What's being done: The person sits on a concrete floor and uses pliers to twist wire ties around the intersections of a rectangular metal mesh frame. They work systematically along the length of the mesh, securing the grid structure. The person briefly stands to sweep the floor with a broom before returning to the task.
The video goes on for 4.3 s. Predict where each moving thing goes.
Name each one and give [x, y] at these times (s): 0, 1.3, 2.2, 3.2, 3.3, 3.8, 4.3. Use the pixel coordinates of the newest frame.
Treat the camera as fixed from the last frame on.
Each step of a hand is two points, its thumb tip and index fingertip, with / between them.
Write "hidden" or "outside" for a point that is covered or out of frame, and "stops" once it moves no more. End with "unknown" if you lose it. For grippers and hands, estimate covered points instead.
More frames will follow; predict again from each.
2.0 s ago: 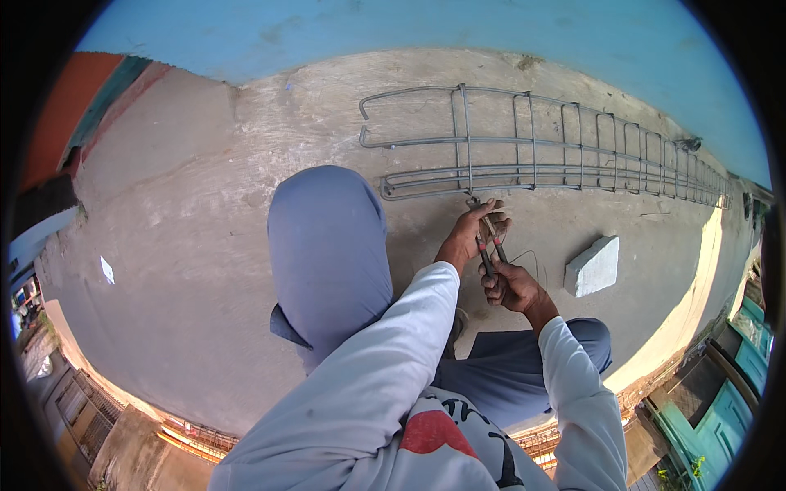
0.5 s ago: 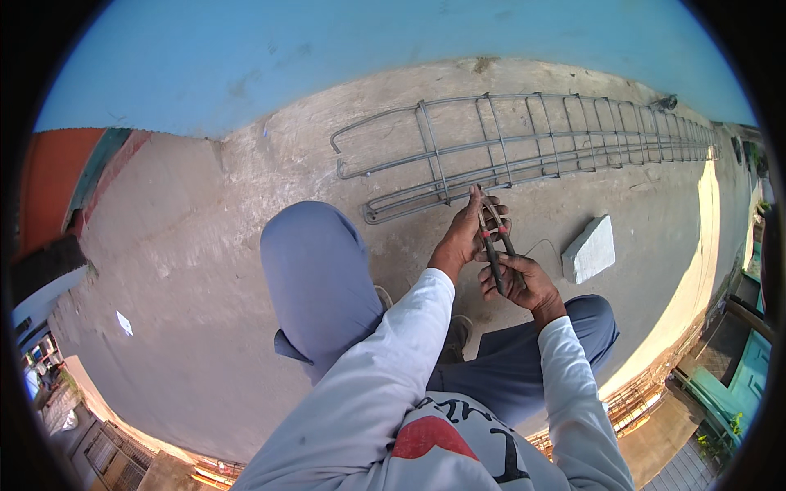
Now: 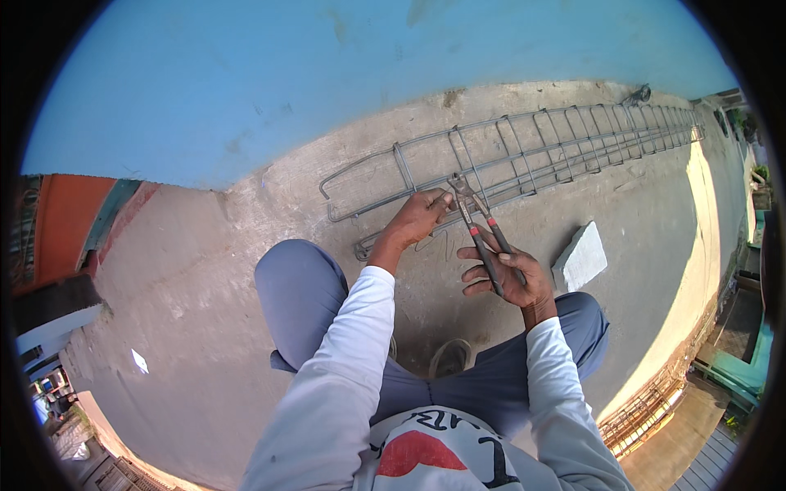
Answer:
pliers with black and red handles: [483, 228] [482, 174] stops
thin strand of tie wire: [430, 239] [467, 253] [482, 239] [454, 249] [437, 252] [434, 280] [441, 259]
left hand: [451, 192]/[451, 209] [447, 202]/[454, 193] [473, 265]/[462, 263] [451, 139]/[450, 147] [445, 134]/[445, 142] [423, 168]/[419, 167] [409, 178]/[407, 178]
right hand: [505, 256]/[472, 231] [502, 202]/[492, 204] [539, 164]/[526, 174] [451, 166]/[451, 177] [445, 160]/[445, 171] [438, 215]/[432, 214] [421, 210]/[415, 203]

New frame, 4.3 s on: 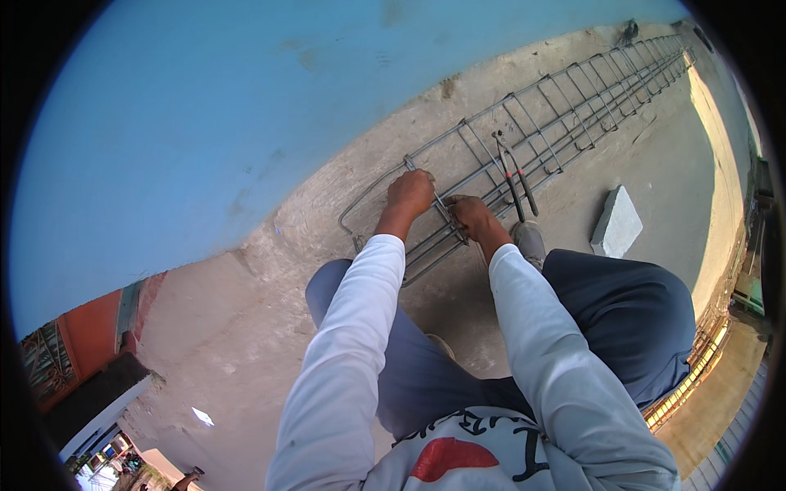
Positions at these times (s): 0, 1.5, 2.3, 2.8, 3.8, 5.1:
thin strand of tie wire: [481, 258] [467, 243] [445, 210] [477, 246] hidden [453, 191]
left hand: [431, 186]/[428, 184] [437, 212]/[429, 201] [434, 200]/[425, 194] [431, 201]/[430, 194] [445, 194]/[444, 193] [447, 200]/[431, 190]
right hand: [450, 212]/[442, 205] [439, 198]/[448, 208] [437, 201]/[449, 206] [437, 201]/[449, 206] [472, 204]/[468, 201] [445, 176]/[449, 173]

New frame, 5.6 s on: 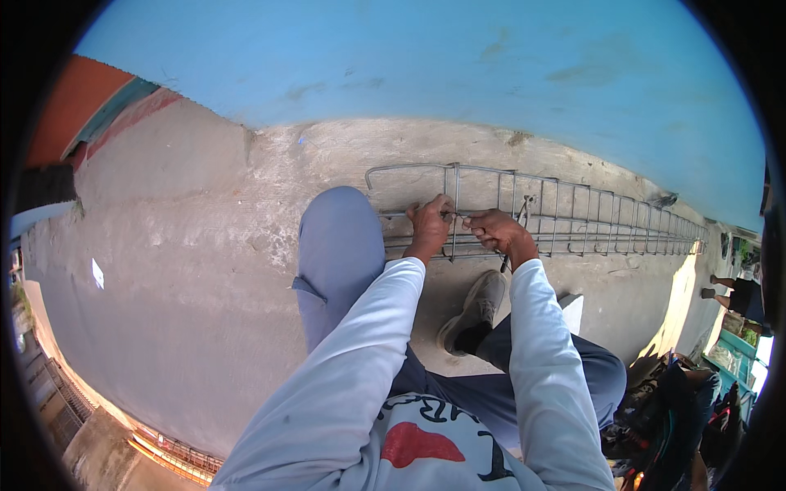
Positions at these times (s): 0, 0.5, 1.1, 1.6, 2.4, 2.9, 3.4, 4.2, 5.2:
pliers with black and red handles: [521, 220] [528, 237] [518, 195] [496, 196] [486, 243] [491, 243] [493, 240] [487, 250] [496, 232]
thin strand of tie wire: [459, 217] [483, 226] [483, 226] [483, 226] [497, 270] [493, 278] [495, 279] hidden hidden
left hand: [450, 216]/[450, 206] [439, 210]/[444, 180] [419, 192]/[432, 159] [425, 190]/[435, 158] [460, 208]/[449, 215] [479, 214]/[482, 218] [480, 208]/[486, 215] [487, 214]/[484, 222] [481, 201]/[495, 211]
right hand: [464, 222]/[463, 229] [512, 232]/[538, 229] [521, 209]/[518, 196] [493, 205]/[487, 189] [483, 241]/[489, 250] [502, 272]/[512, 252] [512, 257]/[516, 233] [488, 257]/[494, 266] [499, 250]/[512, 255]

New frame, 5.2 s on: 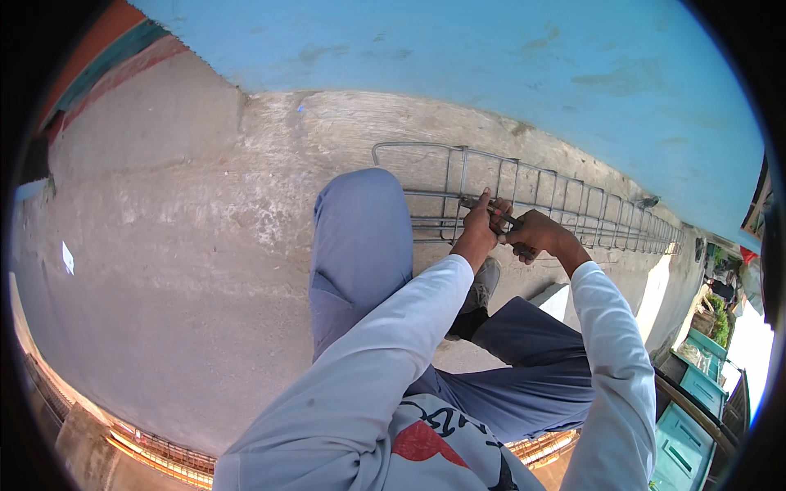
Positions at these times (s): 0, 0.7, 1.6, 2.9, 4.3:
pliers with black and red handles: [501, 218] [502, 224] [481, 213] [544, 149] [411, 423]
thin strand of tie wire: hidden [529, 274] hidden [541, 175] hidden
left hand: [484, 187]/[497, 199] [485, 194]/[493, 201] [495, 188]/[488, 186] [561, 166]/[549, 155] [459, 411]/[444, 371]
right hand: [504, 237]/[516, 242] [510, 247]/[518, 253] [539, 266]/[530, 289] [575, 232]/[572, 236] outside

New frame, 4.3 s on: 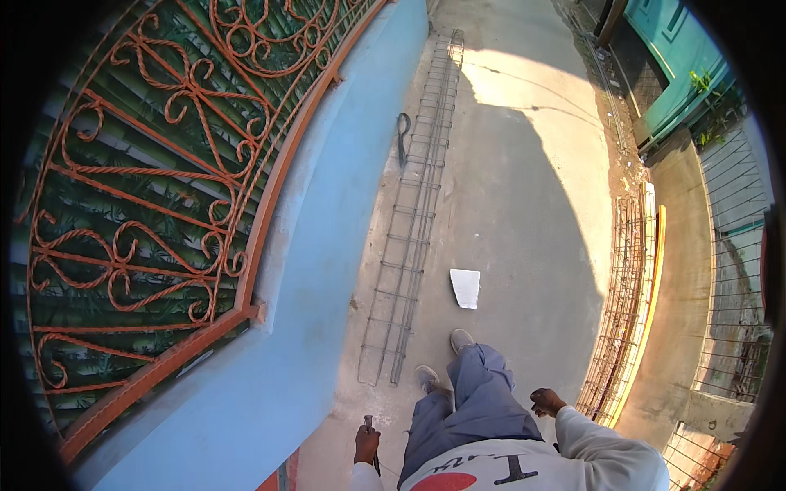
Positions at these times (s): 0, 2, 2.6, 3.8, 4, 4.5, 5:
pliers with black and red handles: [371, 442] [499, 201] [485, 182] [480, 110] [491, 119] [480, 123] [476, 122]
thin strand of tie wire: hidden hidden hidden [486, 92] [494, 105] [480, 115] hidden
left hand: [379, 434]/[374, 432] [509, 206]/[501, 211] [494, 177]/[487, 184] [465, 118]/[467, 118] [479, 125]/[480, 125] [471, 128]/[472, 128] [467, 125]/[468, 127]
right hand: [534, 397]/[531, 400] [579, 103]/[578, 108] [519, 77]/[519, 83] [452, 91]/[452, 93] [435, 107]/[432, 109] [416, 129]/[414, 130] [400, 129]/[389, 134]

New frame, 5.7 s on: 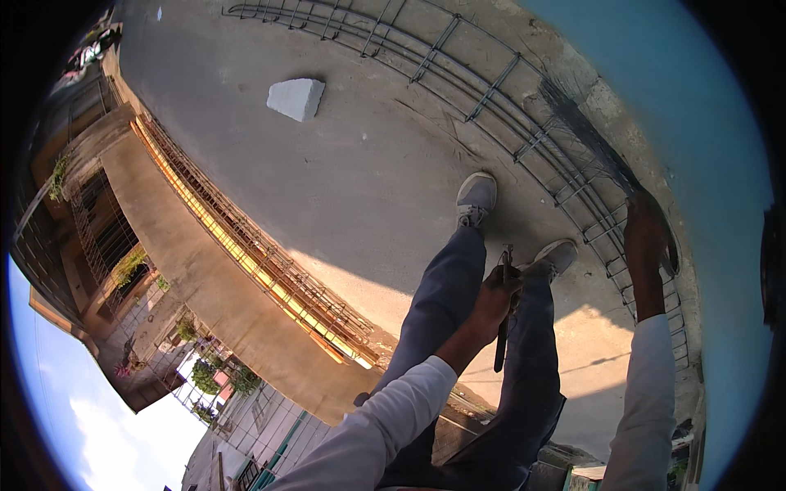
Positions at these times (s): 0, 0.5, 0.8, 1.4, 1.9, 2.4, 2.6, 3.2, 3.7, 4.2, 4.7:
pliers with black and red handles: [505, 307] [497, 318] [494, 313] [497, 296] [506, 251] [520, 259] [514, 268] [500, 292] [494, 296] stops
long steel rebar cage: [485, 92] [485, 92] [533, 128] [483, 98] [432, 76] [458, 65] [492, 78] [517, 83] [517, 76] [554, 107] [540, 116]
looped bundle of tie wire: [614, 166] [423, 158] [432, 132] stops
left hand: [523, 280]/[519, 278] [511, 291]/[511, 293] [509, 288]/[507, 288] [509, 268]/[507, 266] [518, 237]/[514, 235] [522, 228]/[521, 227] [520, 237]/[517, 237] [511, 262]/[508, 261] [507, 267]/[504, 264] [507, 263]/[504, 261] [508, 270]/[505, 266]
right hand: [633, 203]/[636, 199] [487, 180]/[493, 173] [542, 204]/[550, 187] [536, 201]/[541, 188] [565, 216]/[572, 214] [604, 174]/[608, 175] [611, 165]/[615, 167] [621, 150]/[627, 145] [621, 142]/[627, 141] [651, 215]/[650, 224] [653, 241]/[640, 242]

